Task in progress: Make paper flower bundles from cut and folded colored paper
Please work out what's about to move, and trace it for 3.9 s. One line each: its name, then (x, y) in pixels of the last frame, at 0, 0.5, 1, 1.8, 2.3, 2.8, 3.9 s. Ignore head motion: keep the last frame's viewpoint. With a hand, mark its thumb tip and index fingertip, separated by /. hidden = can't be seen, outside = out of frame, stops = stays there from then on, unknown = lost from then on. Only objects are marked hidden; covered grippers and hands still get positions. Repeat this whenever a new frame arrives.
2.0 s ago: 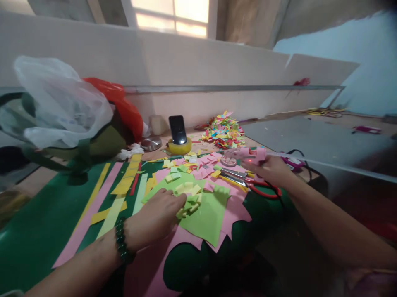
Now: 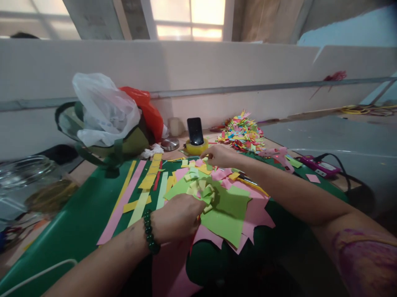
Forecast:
left hand: (193, 216)/(196, 220) (189, 215)/(194, 222) (188, 216)/(194, 223) (193, 204)/(202, 206) (191, 205)/(195, 212) (191, 206)/(193, 212) (192, 208)/(195, 211)
right hand: (210, 162)/(201, 160) (202, 178)/(202, 178) (203, 182)/(199, 184) (202, 182)/(197, 183) (202, 169)/(199, 170) (201, 182)/(206, 184) (204, 182)/(209, 185)

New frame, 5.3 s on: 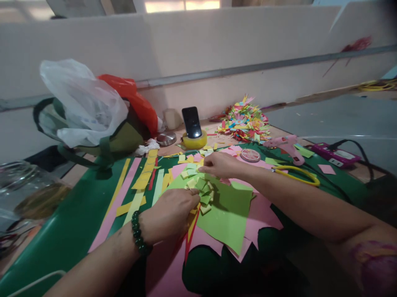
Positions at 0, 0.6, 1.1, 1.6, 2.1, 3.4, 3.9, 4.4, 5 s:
green and yellow paper flower with ribbon tails: (202, 193) (200, 196) (198, 191) (202, 193) (197, 182) (175, 156) (185, 159) (187, 160) (184, 158)
left hand: (190, 209)/(192, 214) (183, 211)/(188, 220) (178, 189)/(181, 189) (188, 187)/(177, 190) (185, 179)/(182, 178) (173, 159)/(167, 144) (183, 164)/(177, 147) (187, 163)/(178, 148) (185, 164)/(177, 151)
right hand: (199, 170)/(207, 174) (196, 187)/(192, 164) (202, 152)/(200, 146) (210, 139)/(212, 144) (210, 135)/(209, 139) (217, 161)/(199, 137) (213, 153)/(206, 152) (196, 171)/(188, 171) (207, 144)/(204, 143)

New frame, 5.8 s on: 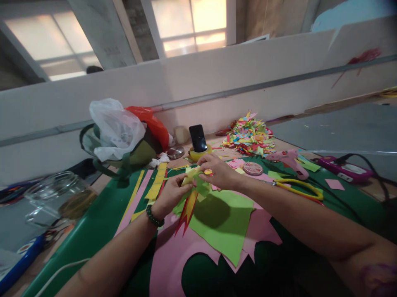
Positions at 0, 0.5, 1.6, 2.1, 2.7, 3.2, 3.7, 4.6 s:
green and yellow paper flower with ribbon tails: (197, 180) (196, 180) (196, 180) (196, 184) (189, 205) (201, 205) (201, 199) (204, 209)
left hand: (196, 186)/(195, 185) (195, 187)/(195, 186) (197, 188)/(198, 177) (194, 186)/(193, 180) (187, 203)/(199, 182) (201, 203)/(203, 178) (194, 200)/(200, 175) (181, 172)/(181, 165)
right hand: (199, 175)/(200, 178) (199, 175)/(197, 177) (194, 185)/(191, 165) (209, 152)/(209, 146) (213, 151)/(217, 152) (205, 196)/(193, 181) (200, 199)/(194, 178) (216, 150)/(218, 154)

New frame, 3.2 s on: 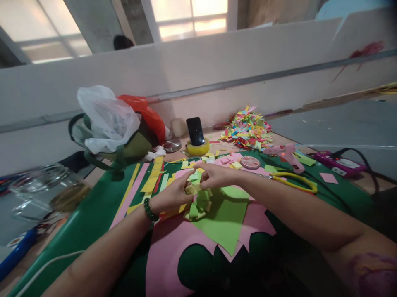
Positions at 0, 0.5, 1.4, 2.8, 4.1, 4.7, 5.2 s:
green and yellow paper flower with ribbon tails: (197, 198) (198, 192) (201, 202) (199, 198) (166, 158) (168, 164) (169, 164)
green paper sheet: (223, 214) (223, 214) (223, 214) (223, 214) (223, 214) (193, 204) (217, 213)
left hand: (197, 197)/(200, 172) (191, 193)/(197, 169) (178, 165)/(178, 158) (187, 211)/(193, 184) (165, 167)/(163, 162) (165, 165)/(163, 159) (202, 214)/(193, 199)
right hand: (202, 190)/(190, 174) (197, 192)/(190, 172) (214, 143)/(215, 147) (221, 170)/(221, 167) (199, 207)/(195, 190) (221, 204)/(224, 210) (235, 226)/(228, 230)

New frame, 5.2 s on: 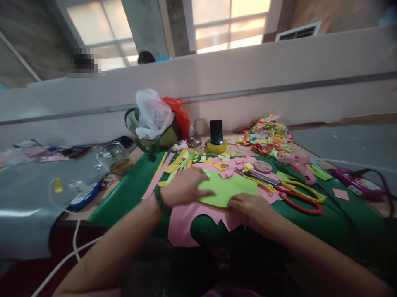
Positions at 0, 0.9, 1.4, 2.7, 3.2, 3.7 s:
left hand: (213, 192)/(208, 182) (203, 208)/(209, 211) (207, 205)/(208, 209) (201, 198)/(195, 205) (199, 199)/(194, 206) (197, 200)/(196, 200)
right hand: (238, 210)/(231, 212) (246, 202)/(234, 201) (243, 208)/(237, 201) (250, 192)/(254, 199) (252, 195)/(253, 196) (252, 195)/(250, 186)

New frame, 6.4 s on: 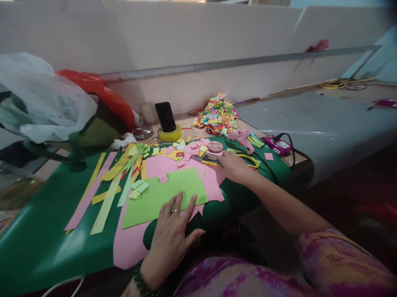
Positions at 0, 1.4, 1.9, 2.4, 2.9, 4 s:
green paper sheet: (166, 195) (178, 189) (178, 189) (166, 190) (168, 191) (170, 191)
yellow and black utility knife: (211, 162) (228, 149) (240, 180) (230, 192) (233, 196) (224, 201)
left hand: (200, 226)/(194, 198) (190, 145)/(190, 145) (179, 164)/(185, 160) (207, 225)/(196, 192) (208, 227)/(196, 191) (202, 229)/(190, 193)
right hand: (219, 163)/(219, 163) (236, 151)/(230, 149) (250, 187)/(242, 180) (243, 196)/(234, 189) (245, 200)/(233, 193) (236, 205)/(224, 198)

